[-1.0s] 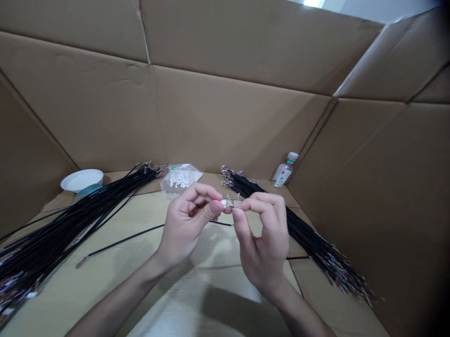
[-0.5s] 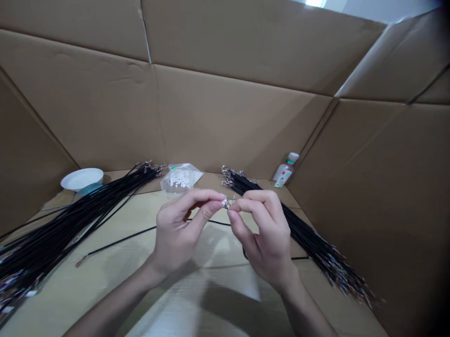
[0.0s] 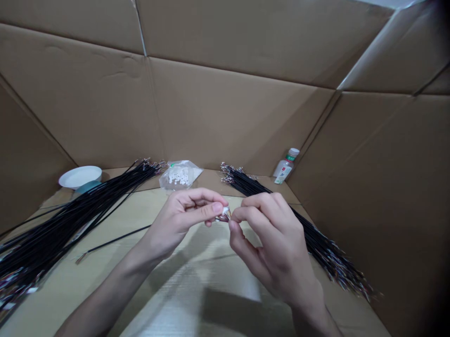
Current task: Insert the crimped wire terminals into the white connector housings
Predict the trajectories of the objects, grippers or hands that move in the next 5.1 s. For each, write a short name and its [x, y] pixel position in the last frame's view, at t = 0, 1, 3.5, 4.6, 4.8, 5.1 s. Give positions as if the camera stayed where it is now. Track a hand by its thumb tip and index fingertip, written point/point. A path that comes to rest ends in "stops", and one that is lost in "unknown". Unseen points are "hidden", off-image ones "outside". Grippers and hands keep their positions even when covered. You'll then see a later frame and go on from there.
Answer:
black cable with white connector: [226, 215] [229, 220] [239, 244] [278, 247] [275, 245] [272, 247]
left hand: [226, 206]/[229, 206] [230, 212]/[233, 215] [218, 223]/[226, 228] [213, 206]/[212, 214] [214, 204]/[212, 211] [215, 202]/[216, 210]
right hand: [235, 220]/[232, 225] [239, 224]/[236, 233] [228, 200]/[226, 213] [217, 210]/[215, 215] [215, 211]/[213, 214] [221, 200]/[219, 208]

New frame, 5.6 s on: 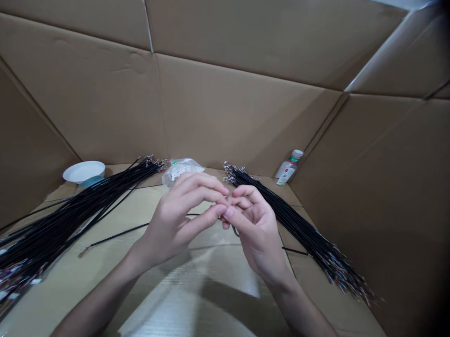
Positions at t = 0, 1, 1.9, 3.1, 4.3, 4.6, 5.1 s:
black cable with white connector: [285, 249] [238, 234] [240, 247] [240, 247] [241, 241] [241, 241] [242, 236]
left hand: [223, 204]/[227, 207] [218, 215]/[226, 214] [230, 207]/[221, 206] [227, 204]/[223, 200] [224, 211]/[222, 211] [224, 212]/[222, 210] [228, 208]/[225, 205]
right hand: [223, 206]/[234, 196] [232, 197]/[245, 192] [229, 211]/[239, 192] [229, 204]/[236, 199] [231, 204]/[249, 195] [231, 204]/[256, 199] [234, 201]/[261, 200]

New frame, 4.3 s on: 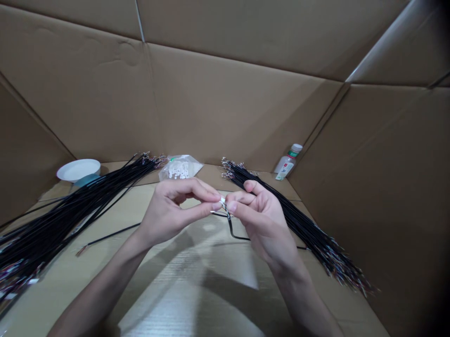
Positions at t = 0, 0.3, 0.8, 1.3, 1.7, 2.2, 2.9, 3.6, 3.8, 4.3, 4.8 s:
black cable with white connector: [238, 238] [238, 237] [238, 232] [255, 229] [266, 226] [261, 233] [257, 238] [245, 237] [244, 237] [246, 252] [241, 248]
black cable with white connector: [134, 226] [134, 226] [134, 226] [155, 218] [164, 221] [158, 249] [115, 265] stops
left hand: [221, 207]/[218, 208] [220, 208]/[218, 206] [224, 204]/[221, 201] [237, 221]/[234, 214] [233, 193]/[233, 197] [231, 189]/[239, 193] [222, 185]/[223, 175] [221, 191]/[228, 200] [221, 188]/[226, 197] [216, 184]/[217, 193] [212, 186]/[223, 184]
right hand: [227, 201]/[246, 191] [227, 200]/[253, 195] [231, 197]/[259, 195] [273, 178]/[295, 176] [300, 172]/[318, 173] [275, 178]/[293, 175] [260, 184]/[271, 186] [237, 193]/[246, 190] [235, 191]/[238, 186] [229, 193]/[227, 203] [218, 203]/[221, 211]

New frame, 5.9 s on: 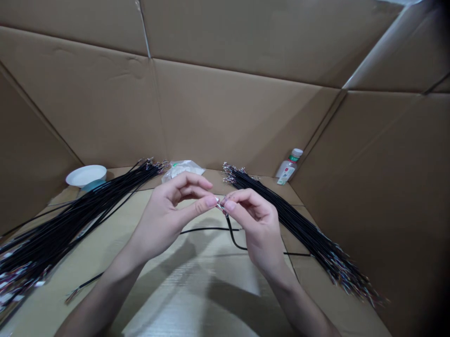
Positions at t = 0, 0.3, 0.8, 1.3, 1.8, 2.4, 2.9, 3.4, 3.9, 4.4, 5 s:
black cable with white connector: [238, 246] [237, 244] [227, 222] [227, 222] [238, 241] [227, 214] [236, 236] [249, 241] [266, 241] [275, 236] [270, 239]
black cable with white connector: [188, 230] [188, 230] [188, 230] [188, 230] [188, 230] [188, 230] [188, 230] [188, 230] [150, 246] [174, 256] [174, 267]
left hand: [218, 198]/[211, 189] [221, 200]/[205, 191] [226, 208]/[202, 200] [226, 207]/[200, 202] [226, 210]/[195, 205] [228, 210]/[197, 209] [226, 209]/[197, 203] [224, 193]/[222, 200] [237, 234]/[235, 228] [234, 210]/[233, 223] [246, 220]/[238, 227]
right hand: [224, 200]/[227, 207] [229, 210]/[231, 221] [233, 219]/[236, 232] [233, 218]/[236, 232] [234, 215]/[236, 227] [231, 214]/[232, 224] [229, 215]/[230, 223] [246, 202]/[250, 211] [295, 181]/[298, 186] [313, 176]/[315, 185] [278, 189]/[277, 194]

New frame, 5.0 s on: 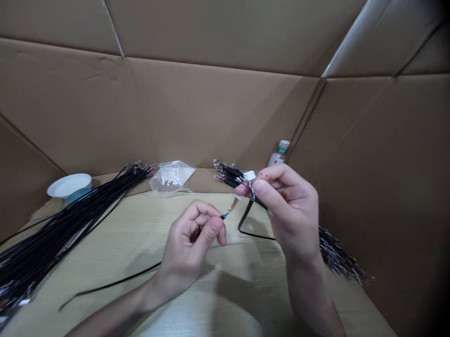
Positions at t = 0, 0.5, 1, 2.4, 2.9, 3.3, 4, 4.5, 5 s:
black cable with white connector: [245, 233] [243, 234] [241, 231] [217, 234] [209, 211] [208, 210] [221, 235] [221, 232] [271, 247]
black cable with white connector: [144, 271] [135, 263] [134, 247] [111, 276] stops
left hand: [224, 216]/[219, 224] [219, 226]/[215, 227] [221, 217]/[218, 221] [201, 202]/[194, 194] [206, 205]/[198, 198] [210, 208]/[198, 200] [209, 208]/[200, 207] [210, 207]/[199, 212] [205, 207]/[197, 211]
right hand: [251, 181]/[252, 187] [261, 180]/[262, 186] [255, 179]/[257, 185] [205, 209]/[208, 214] [214, 213]/[218, 226] [211, 213]/[215, 227] [208, 211]/[216, 225] [209, 209]/[217, 222] [207, 212]/[204, 221]

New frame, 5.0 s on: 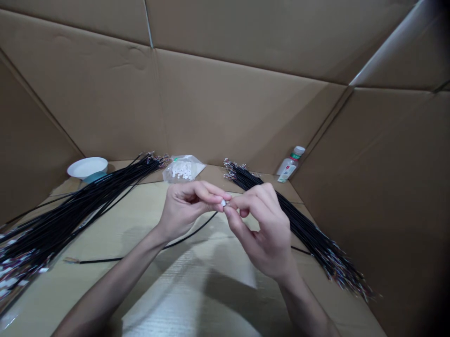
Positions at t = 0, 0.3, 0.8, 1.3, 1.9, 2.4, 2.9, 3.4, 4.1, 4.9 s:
black cable with white connector: [296, 249] [293, 248] [251, 222] [248, 213] [253, 211] [226, 217] [259, 235] [237, 239] [232, 237] [225, 216]
left hand: [227, 203]/[220, 205] [223, 206]/[217, 207] [223, 208]/[221, 213] [226, 227]/[218, 221] [225, 234]/[215, 234] [223, 228]/[212, 226] [219, 218]/[205, 213] [220, 215]/[219, 208] [217, 213]/[216, 212] [216, 213]/[223, 209]
right hand: [229, 207]/[226, 215] [229, 206]/[227, 216] [233, 206]/[227, 214] [237, 217]/[226, 224] [234, 224]/[225, 230] [237, 218]/[224, 227] [240, 213]/[235, 227] [228, 210]/[233, 229] [224, 211]/[224, 218] [230, 214]/[232, 223]

